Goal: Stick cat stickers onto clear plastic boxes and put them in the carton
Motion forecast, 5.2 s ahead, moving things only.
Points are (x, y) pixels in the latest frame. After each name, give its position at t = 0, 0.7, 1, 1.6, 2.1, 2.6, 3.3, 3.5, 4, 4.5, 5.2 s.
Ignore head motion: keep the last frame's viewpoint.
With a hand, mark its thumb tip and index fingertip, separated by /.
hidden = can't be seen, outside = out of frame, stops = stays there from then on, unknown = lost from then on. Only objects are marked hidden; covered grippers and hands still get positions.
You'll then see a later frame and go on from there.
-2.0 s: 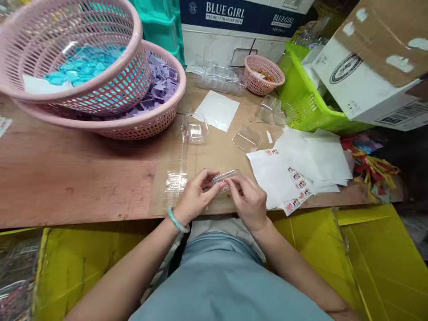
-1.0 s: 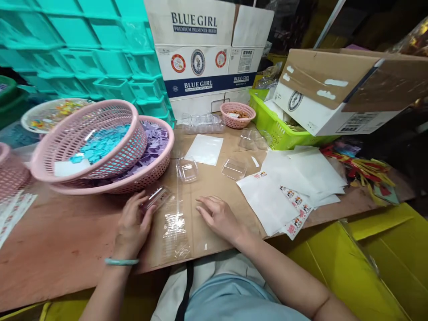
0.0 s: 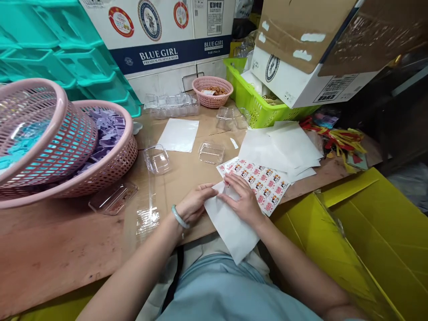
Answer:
clear plastic box: (211, 152) (211, 152) (211, 152) (211, 152) (211, 152) (215, 153) (192, 186) (192, 194) (190, 194) stops
nearly empty white sticker sheet: (234, 223) (223, 221) (224, 224) (208, 225) stops
cat sticker: hidden hidden hidden (254, 163) (203, 186) (232, 160) (211, 177) (204, 183) (182, 200) (176, 200) (186, 198)
left hand: (222, 191)/(225, 188) (208, 192)/(213, 194) (207, 192)/(211, 193) (189, 185)/(189, 182) (196, 183)/(203, 188) (213, 159)/(216, 141) (183, 185)/(187, 184) (172, 192)/(173, 185) (168, 195)/(174, 185) (167, 195)/(174, 185) (179, 198)/(175, 187)
right hand: (220, 194)/(222, 177) (213, 194)/(206, 186) (209, 199)/(206, 187) (261, 163)/(254, 160) (201, 193)/(205, 171) (238, 156)/(238, 158) (194, 186)/(190, 168) (191, 206)/(199, 163) (186, 195)/(189, 198) (180, 195)/(185, 199) (180, 197)/(183, 201)

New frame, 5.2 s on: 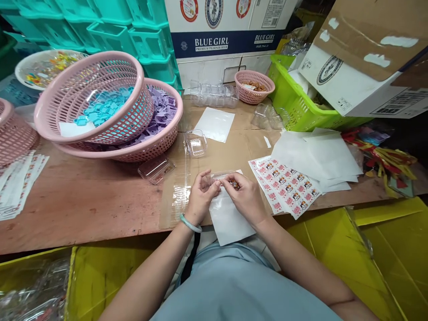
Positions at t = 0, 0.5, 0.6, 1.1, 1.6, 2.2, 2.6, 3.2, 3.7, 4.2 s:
clear plastic box: (223, 180) (221, 183) (214, 183) (157, 190) stops
nearly empty white sticker sheet: (231, 214) (231, 214) (231, 214) (233, 204) (272, 169) (307, 156) stops
cat sticker sheet: (280, 185) (280, 185) (280, 185) (280, 185) (280, 185) (279, 180) (273, 177) (269, 172) (272, 169) (278, 169)
cat sticker: (229, 183) (231, 184) (223, 184) (164, 194) (171, 194) (181, 194) (188, 194) stops
cat sticker: hidden hidden hidden hidden hidden (276, 206) (268, 196) (272, 187) (278, 186) (313, 181)
left hand: (221, 181)/(211, 171) (219, 185)/(210, 174) (213, 189)/(203, 175) (161, 203)/(140, 184) (264, 175)/(265, 156) (260, 178)/(258, 172) (266, 196)/(260, 202) (275, 192)/(268, 196) (281, 190)/(273, 193) (278, 190)/(268, 193)
right hand: (223, 181)/(223, 185) (224, 183)/(235, 168) (222, 182)/(224, 171) (215, 246)/(206, 208) (297, 189)/(285, 181) (280, 218)/(274, 197) (270, 207)/(261, 197) (270, 199)/(268, 188) (274, 198)/(273, 186) (325, 182)/(318, 181)

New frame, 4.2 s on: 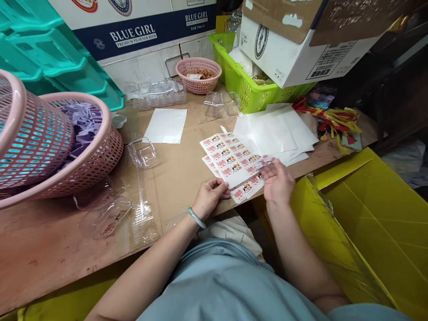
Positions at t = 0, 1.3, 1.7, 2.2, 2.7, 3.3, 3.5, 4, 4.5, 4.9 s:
clear plastic box: (142, 153) (178, 173) (186, 180) (181, 190) (174, 196) (172, 204) (173, 204) (171, 204) (173, 203) (181, 201)
cat sticker: (266, 161) (193, 152) (193, 146) (192, 151) (174, 191) (171, 204) (171, 205) (170, 206) (175, 205) (183, 202)
left hand: (231, 182)/(226, 186) (172, 188)/(179, 188) (175, 179)/(180, 172) (172, 190)/(172, 177) (179, 205)/(172, 185) (179, 214)/(174, 190) (179, 216)/(175, 190) (179, 215)/(175, 191) (171, 204)/(175, 192) (172, 204)/(175, 193)
right hand: (274, 160)/(271, 161) (198, 153)/(201, 148) (189, 153)/(196, 143) (195, 160)/(198, 151) (173, 185)/(179, 184) (175, 197)/(178, 196) (174, 198)/(177, 196) (173, 199)/(176, 198) (175, 201)/(175, 202) (189, 189)/(201, 171)

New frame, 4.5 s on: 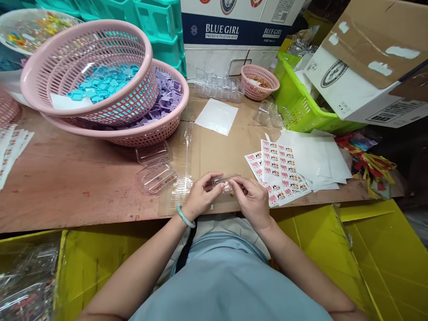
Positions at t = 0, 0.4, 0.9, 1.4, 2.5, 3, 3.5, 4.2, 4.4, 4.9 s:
clear plastic box: (226, 185) (229, 185) (205, 163) (182, 158) stops
small bunch of clear plastic boxes: (271, 115) (271, 115) (271, 115) (268, 116) (42, 185) hidden hidden (64, 159) stops
nested stack of clear plastic boxes: (219, 87) (219, 87) (219, 87) (219, 87) (219, 87) (219, 87) (214, 86) (246, 125) (234, 130) (54, 184)
left hand: (227, 185)/(224, 176) (226, 185)/(223, 177) (198, 171)/(204, 155) (208, 164)/(215, 144) (54, 184)/(25, 188) (194, 157)/(177, 131) (235, 121)/(228, 117) (230, 109)/(202, 110) (220, 126)/(205, 118) (32, 210)/(29, 199)
right hand: (232, 184)/(229, 184) (242, 177)/(250, 167) (208, 174)/(206, 152) (263, 110)/(284, 104) (55, 193)/(27, 168) (184, 131)/(182, 129) (224, 102)/(223, 76) (242, 137)/(245, 109) (230, 145)/(234, 105) (73, 207)/(24, 184)

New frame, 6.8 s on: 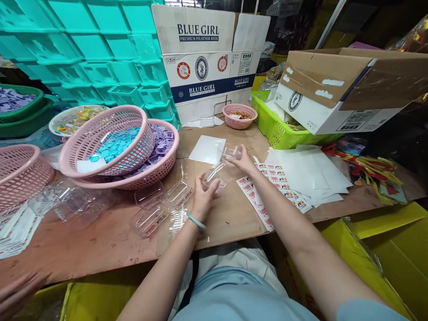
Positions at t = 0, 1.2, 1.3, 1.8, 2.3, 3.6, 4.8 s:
cat sticker sheet: (275, 181) (275, 181) (271, 182) (268, 193) (274, 202) (280, 182) (259, 188)
cat sticker: hidden hidden hidden (264, 215) (263, 214) hidden (226, 203)
clear plastic box: (214, 177) (217, 201) (215, 199) (214, 199) (214, 199) (214, 199) (222, 202)
clear plastic box: (231, 155) (206, 159) stops
left hand: (216, 179)/(206, 172) (216, 199)/(216, 194) (213, 192)/(213, 185) (260, 214)/(254, 211) (263, 221)/(257, 226) (269, 201)/(266, 197) (221, 214)/(218, 193)
right hand: (229, 158)/(241, 143) (240, 186)/(241, 169) (255, 191)/(257, 174) (265, 223)/(260, 212) (264, 235)/(258, 225) (282, 194)/(280, 184) (227, 198)/(229, 203)

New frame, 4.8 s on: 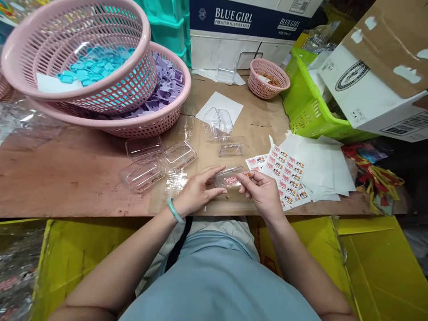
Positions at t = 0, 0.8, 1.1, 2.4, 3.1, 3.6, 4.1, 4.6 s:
left hand: (227, 190)/(228, 166) (227, 190)/(227, 166) (227, 190)/(227, 166) (218, 183)/(227, 173) (227, 194)/(227, 172) (226, 195)/(227, 171) (228, 192)/(228, 173) (229, 186)/(226, 177)
right hand: (239, 175)/(239, 181) (235, 174)/(234, 177) (234, 173)/(233, 177) (232, 188)/(227, 187) (242, 178)/(241, 183) (238, 177)/(238, 184) (237, 178)/(236, 183) (248, 177)/(261, 165)

